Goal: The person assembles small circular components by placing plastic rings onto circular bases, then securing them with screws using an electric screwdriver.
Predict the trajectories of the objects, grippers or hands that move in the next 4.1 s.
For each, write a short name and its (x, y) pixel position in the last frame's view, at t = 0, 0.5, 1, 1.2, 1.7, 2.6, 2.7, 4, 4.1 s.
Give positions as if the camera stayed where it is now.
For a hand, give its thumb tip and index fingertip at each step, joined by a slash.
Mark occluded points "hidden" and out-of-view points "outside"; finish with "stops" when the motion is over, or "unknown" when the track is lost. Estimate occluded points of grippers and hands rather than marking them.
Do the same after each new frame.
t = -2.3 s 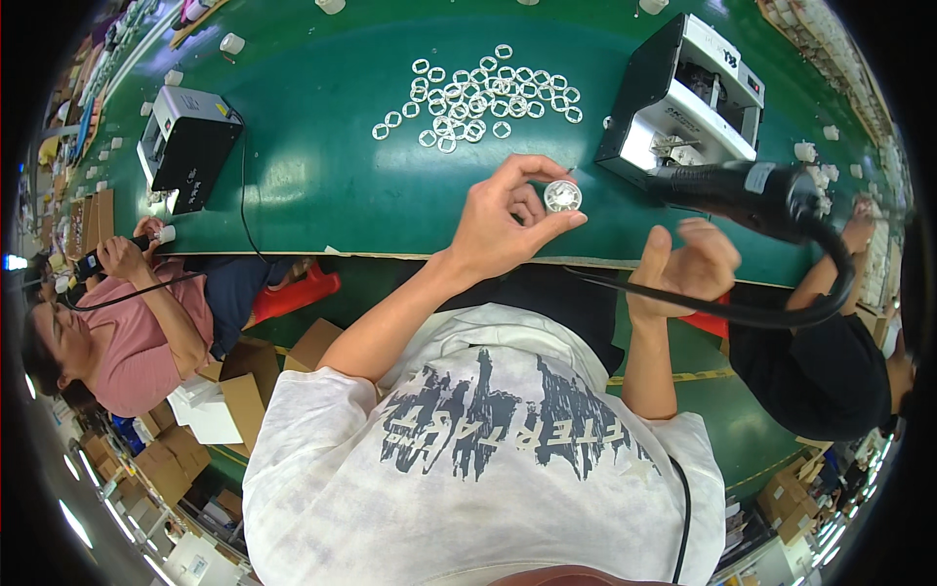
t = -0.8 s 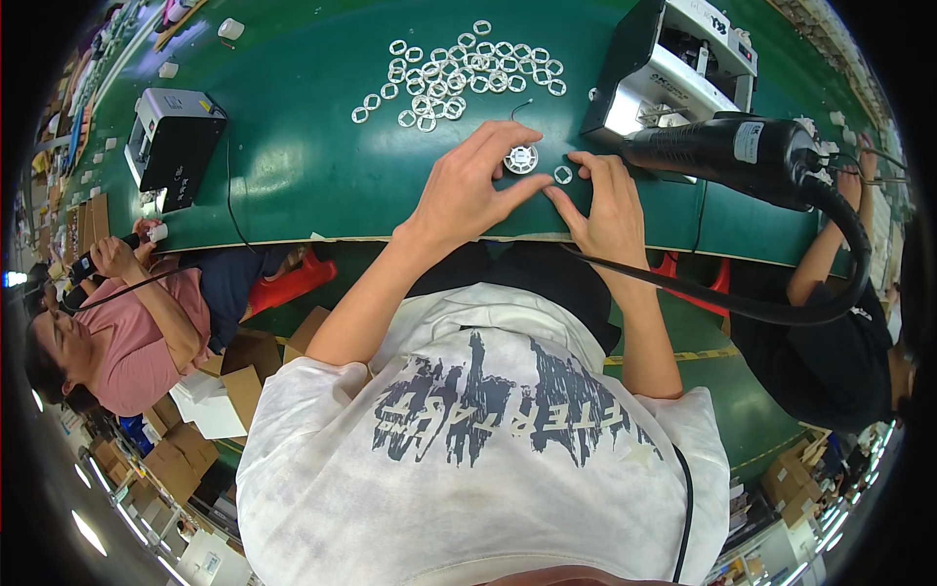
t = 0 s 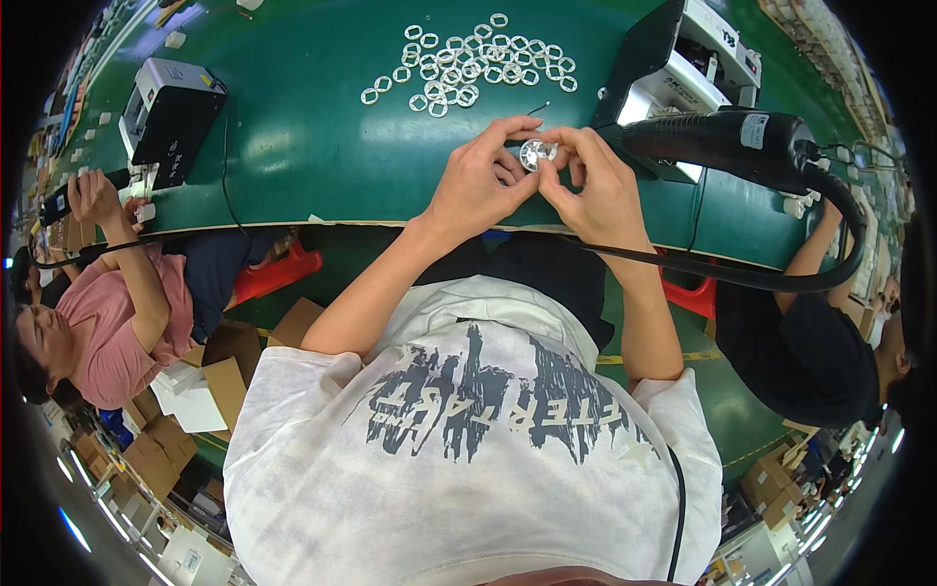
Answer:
black electric screwdriver: (720, 144) (720, 144) (720, 144) (720, 144) (720, 144) (746, 187) (747, 189) (701, 138) (703, 140)
white circular base with wires: (536, 154) (537, 156) (536, 155) (532, 152) (537, 155) (543, 160) (545, 160) (567, 155) (566, 156)
white plastic ring: (543, 149) (535, 153) (535, 153) (532, 151) (537, 154) (544, 158) (545, 159) (565, 152) (565, 153)
left hand: (539, 173)/(534, 122) (539, 173)/(534, 136) (543, 171)/(537, 143) (539, 164)/(538, 141) (535, 165)/(539, 143) (544, 169)/(544, 151) (546, 172)/(545, 153) (573, 167)/(564, 146) (573, 166)/(564, 145)
right hand: (545, 169)/(550, 141) (545, 167)/(554, 148) (558, 178)/(550, 152) (553, 162)/(551, 144) (612, 169)/(629, 165) (710, 151)/(739, 111) (712, 152)/(740, 114) (635, 103)/(664, 85) (636, 102)/(664, 82)

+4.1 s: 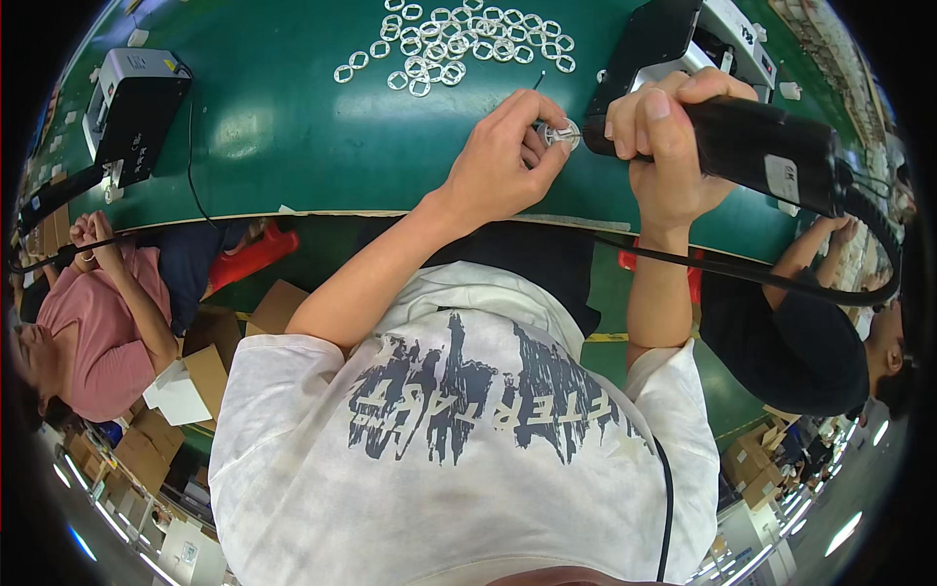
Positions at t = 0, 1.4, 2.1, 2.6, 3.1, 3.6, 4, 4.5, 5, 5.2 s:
black electric screwdriver: (723, 145) (779, 226) (752, 188) (719, 153) (773, 228) (781, 204) (723, 172) (701, 141) (711, 151) (754, 197)
right hand: (650, 91)/(684, 75) (737, 161)/(788, 146) (682, 127)/(723, 113) (638, 110)/(671, 96) (730, 163)/(774, 160) (746, 150)/(775, 137) (651, 111)/(693, 97) (601, 102)/(644, 86) (634, 108)/(673, 88) (702, 159)/(752, 115)

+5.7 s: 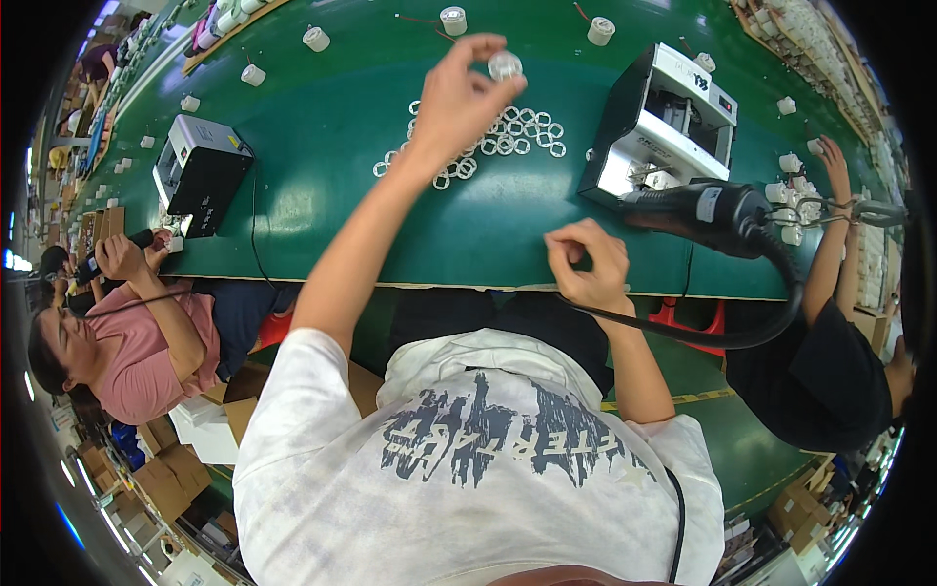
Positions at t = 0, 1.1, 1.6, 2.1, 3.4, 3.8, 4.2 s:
white circular base with wires: (454, 21) (465, 128) (525, 216) stops
white plastic ring: hidden (499, 183) (554, 218) (548, 217) (523, 210) stops
left hand: (519, 82)/(497, 47) (473, 144)/(475, 108) (530, 232)/(531, 194) (528, 210)/(521, 187) (530, 230)/(520, 193) (528, 222)/(520, 204) (526, 221)/(522, 205)
right hand: (554, 235)/(563, 231) (503, 189)/(504, 182) (561, 230)/(560, 200) (549, 230)/(557, 204) (538, 223)/(543, 201) (538, 236)/(536, 201) (534, 240)/(532, 204)

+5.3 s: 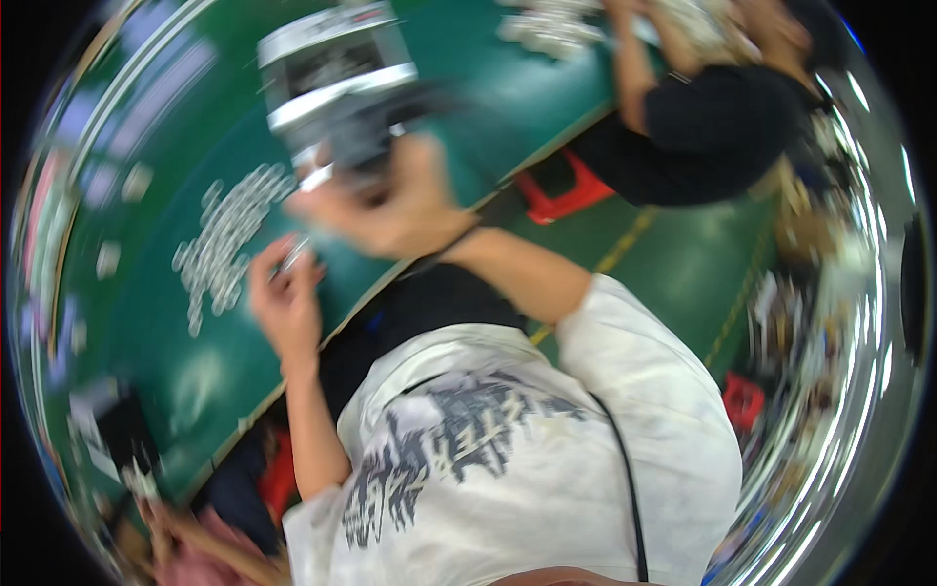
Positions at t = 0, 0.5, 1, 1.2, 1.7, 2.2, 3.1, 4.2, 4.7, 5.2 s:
black electric screwdriver: (366, 139) (447, 69) (348, 144) (336, 153) (326, 172) (317, 170) (412, 120) (306, 181) (428, 95) (306, 205)
white circular base with wires: (296, 256) (312, 242) (317, 236) stops
white plastic ring: (296, 255) (310, 242) (314, 236) stops
left hand: (303, 252)/(291, 245) (319, 246)/(306, 241) (328, 243)/(312, 236) (327, 242)/(310, 235) (329, 242)/(311, 233) (326, 244)/(310, 237) (337, 247)/(312, 240) stops
right hand: (307, 206)/(310, 151) (354, 86)/(366, 52) (265, 193)/(268, 153) (264, 198)/(261, 168) (267, 219)/(266, 194) (259, 217)/(241, 167) (337, 152)/(345, 110) (263, 234)/(260, 198) (365, 98)/(381, 64) (273, 215)/(259, 177)

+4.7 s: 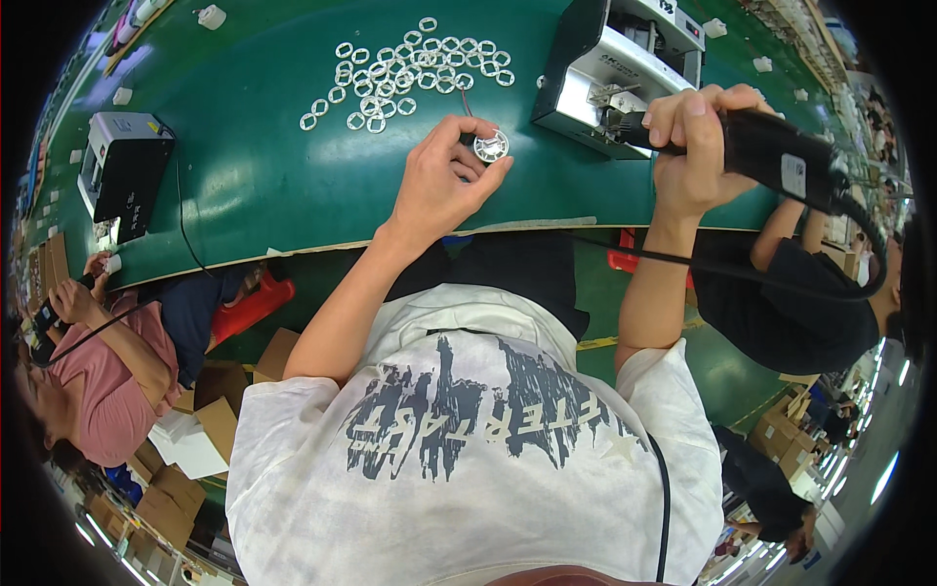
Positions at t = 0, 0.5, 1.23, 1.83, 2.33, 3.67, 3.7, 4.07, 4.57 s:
black electric screwdriver: (739, 146) (628, 129) (581, 99) (673, 134) stops
white circular base with wires: (490, 145) (497, 144) (497, 145) (486, 157) outside hidden hidden hidden hidden
white plastic ring: (490, 144) (496, 143) (496, 144) (485, 151) outside hidden hidden hidden hidden
white plastic ring: hidden hidden hidden hidden hidden (504, 155) (504, 156) (484, 144) (472, 148)
left hand: (505, 161)/(486, 137) (516, 162)/(493, 134) (518, 165)/(496, 135) (508, 160)/(471, 119) outside (466, 154)/(460, 129) (465, 151)/(460, 128) (479, 175)/(465, 118) (479, 174)/(450, 108)
right hand: (693, 97)/(720, 90) (553, 96)/(586, 61) (491, 102)/(513, 74) (618, 181)/(662, 178) (491, 161)/(493, 154) (504, 169)/(516, 147) (504, 168)/(515, 147) (485, 160)/(489, 133) (476, 159)/(482, 136)

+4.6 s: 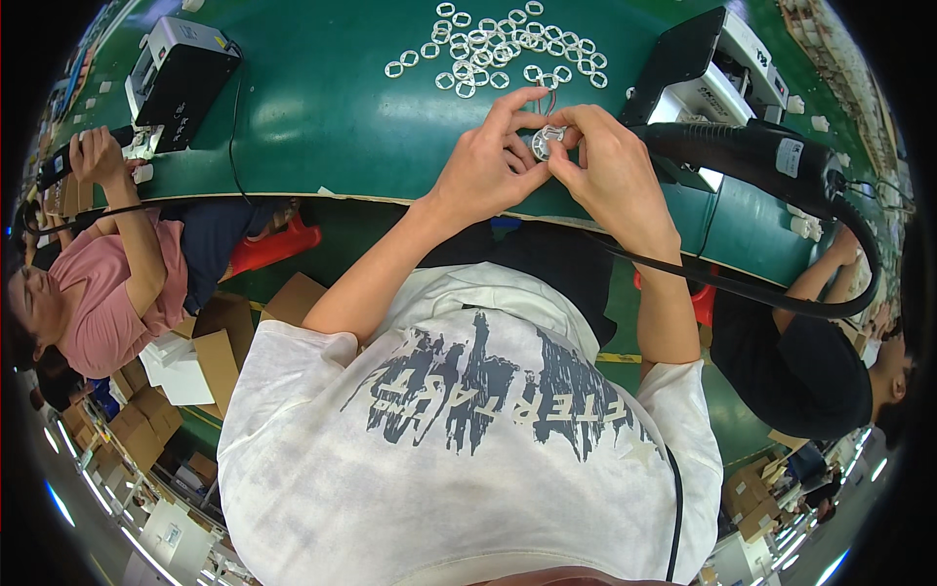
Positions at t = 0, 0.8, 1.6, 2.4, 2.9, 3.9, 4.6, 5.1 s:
black electric screwdriver: (747, 158) (747, 158) (825, 229) (725, 149) (718, 145) (725, 169) (812, 247) (744, 191)
white circular base with wires: (549, 144) (545, 146) (576, 146) stops
white plastic ring: (552, 138) (545, 145) (576, 144) stops
left hand: (552, 164)/(538, 94) (550, 158)/(540, 141) (577, 156)/(570, 141) (584, 161)/(580, 140) (587, 160)/(580, 144) (593, 172)/(586, 143) stops
right hand: (554, 149)/(564, 129) (571, 177)/(575, 141) (802, 156)/(824, 160) (654, 103)/(690, 92) (633, 116)/(667, 103) (664, 121)/(693, 104) (794, 183)/(823, 187) (691, 138)/(726, 120)

